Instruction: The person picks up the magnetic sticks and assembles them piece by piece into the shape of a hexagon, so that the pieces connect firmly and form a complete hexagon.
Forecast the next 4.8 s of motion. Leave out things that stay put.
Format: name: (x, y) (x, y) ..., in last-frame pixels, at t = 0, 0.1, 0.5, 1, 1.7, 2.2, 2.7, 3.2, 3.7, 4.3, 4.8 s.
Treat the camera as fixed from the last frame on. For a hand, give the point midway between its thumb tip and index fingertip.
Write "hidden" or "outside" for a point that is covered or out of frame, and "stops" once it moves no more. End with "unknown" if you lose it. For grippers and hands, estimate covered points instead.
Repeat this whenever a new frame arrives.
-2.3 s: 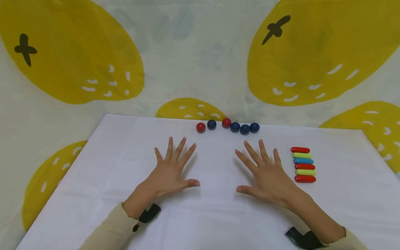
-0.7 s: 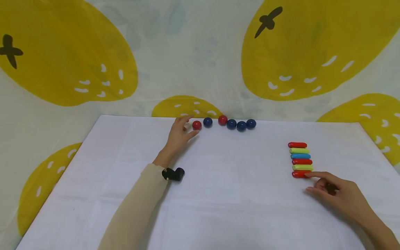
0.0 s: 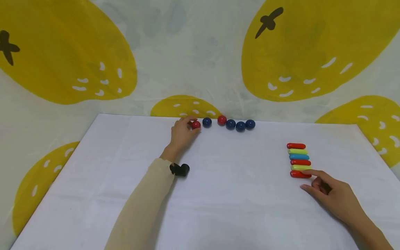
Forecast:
red magnetic ball: (196, 125) (196, 125) (194, 125) (191, 131) (208, 161) (217, 174) (215, 174) (208, 172) (200, 171) stops
red magnetic stick: (301, 174) (301, 173) (304, 176) (297, 168) (254, 168) (235, 173) (231, 170) (223, 166) (213, 163) stops
left hand: (203, 124) (202, 124) (200, 125) (196, 131) (214, 163) (224, 175) (222, 175) (219, 171) (215, 168) stops
right hand: (309, 182) (309, 182) (309, 180) (304, 176) (258, 172) (240, 177) (235, 174) (231, 166) (225, 155) (257, 117) (259, 119)

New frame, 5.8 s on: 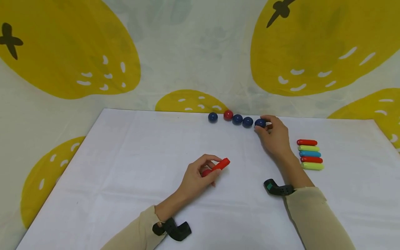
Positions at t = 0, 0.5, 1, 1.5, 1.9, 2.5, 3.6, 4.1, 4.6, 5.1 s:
red magnetic ball: (206, 173) (203, 172) (201, 170) (201, 170) (212, 183) (214, 191) (210, 193) (221, 191) stops
red magnetic stick: (221, 165) (215, 160) (214, 159) (214, 160) (216, 167) (214, 174) (210, 177) (216, 176) stops
dark blue magnetic ball: (260, 124) (250, 122) (228, 138) (223, 148) (221, 150) (212, 156) (211, 159) stops
left hand: (225, 167) (220, 161) stops
right hand: (263, 121) (251, 120) (232, 138) (226, 148) (227, 150) (220, 156) (301, 136) (316, 136) stops

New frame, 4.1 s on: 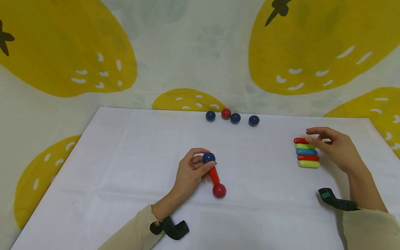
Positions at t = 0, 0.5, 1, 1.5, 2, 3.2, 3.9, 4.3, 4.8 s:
red magnetic ball: (219, 190) (220, 192) (220, 193) (221, 196) (220, 196) (221, 196) (227, 194) (230, 199) (235, 193)
red magnetic stick: (214, 175) (215, 176) (215, 177) (216, 179) (216, 180) (216, 179) (219, 178) (218, 185) (221, 183)
dark blue magnetic ball: (209, 159) (209, 160) (210, 160) (211, 161) (212, 162) (211, 162) (211, 163) (207, 171) (209, 176)
red magnetic stick: (303, 141) (304, 140) (304, 138) (299, 131) (267, 136) (225, 151) (221, 154) (216, 159) (213, 157)
right hand: (313, 135) (312, 137) (313, 135) (308, 129) (275, 134) (229, 149) (227, 147) (221, 150) (224, 146)

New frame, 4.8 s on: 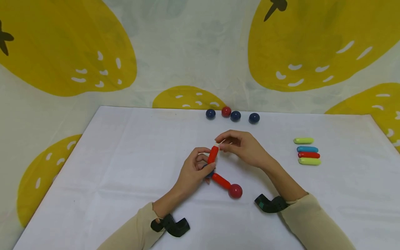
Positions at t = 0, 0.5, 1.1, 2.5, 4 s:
red magnetic stick: (213, 155) (212, 158) (214, 159) (213, 158) (208, 165)
dark blue magnetic ball: (254, 118) (254, 118) (253, 121) (225, 132) (207, 148)
left hand: (218, 159) (218, 160) (220, 161) (217, 158) (211, 150)
right hand: (224, 144) (262, 114) (257, 120) (230, 131) (216, 147)

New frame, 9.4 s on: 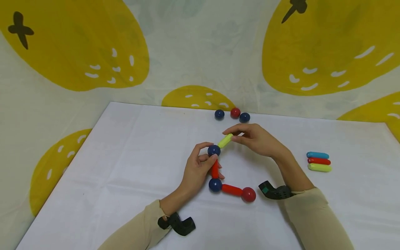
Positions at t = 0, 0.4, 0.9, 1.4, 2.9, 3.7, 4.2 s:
dark blue magnetic ball: (215, 185) (216, 190) (213, 195) stops
red magnetic stick: (215, 169) (213, 173) (208, 177) stops
dark blue magnetic ball: (214, 151) (211, 157) (204, 162) (199, 161) stops
yellow-green magnetic stick: (226, 141) (219, 144) (211, 147) (209, 148) (210, 147) (211, 149) (212, 150)
dark blue magnetic ball: (244, 117) (244, 117) (244, 117) (244, 117) (242, 121) (224, 134) (221, 138)
right hand: (233, 137) (227, 138) (229, 137) (253, 123) (245, 119) (228, 133) (224, 138)

